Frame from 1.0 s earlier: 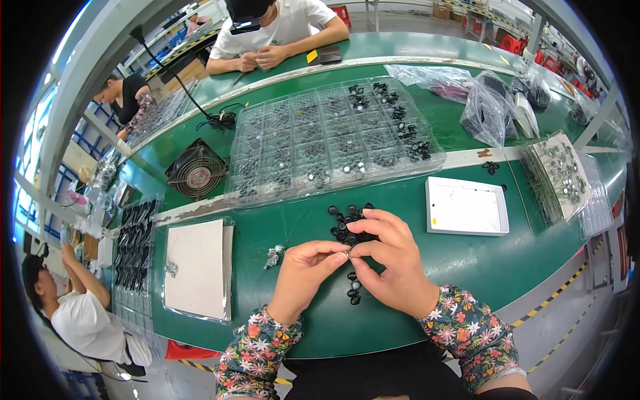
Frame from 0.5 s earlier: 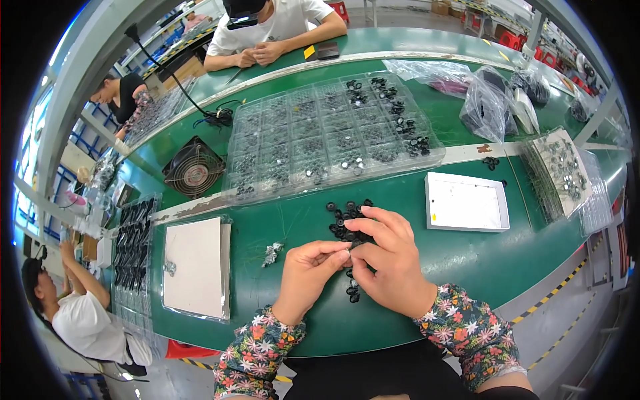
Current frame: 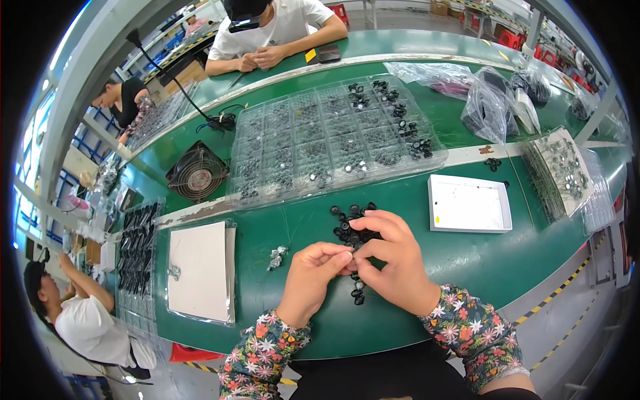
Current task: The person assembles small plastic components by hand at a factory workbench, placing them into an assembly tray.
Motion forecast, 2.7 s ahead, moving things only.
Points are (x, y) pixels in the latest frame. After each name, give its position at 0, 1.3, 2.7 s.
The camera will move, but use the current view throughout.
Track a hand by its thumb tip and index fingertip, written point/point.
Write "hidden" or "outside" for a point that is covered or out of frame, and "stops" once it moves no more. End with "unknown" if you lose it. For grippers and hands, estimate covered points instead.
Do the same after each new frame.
left hand: (349, 255)/(355, 250) (347, 255)/(355, 247) (357, 266)/(362, 250)

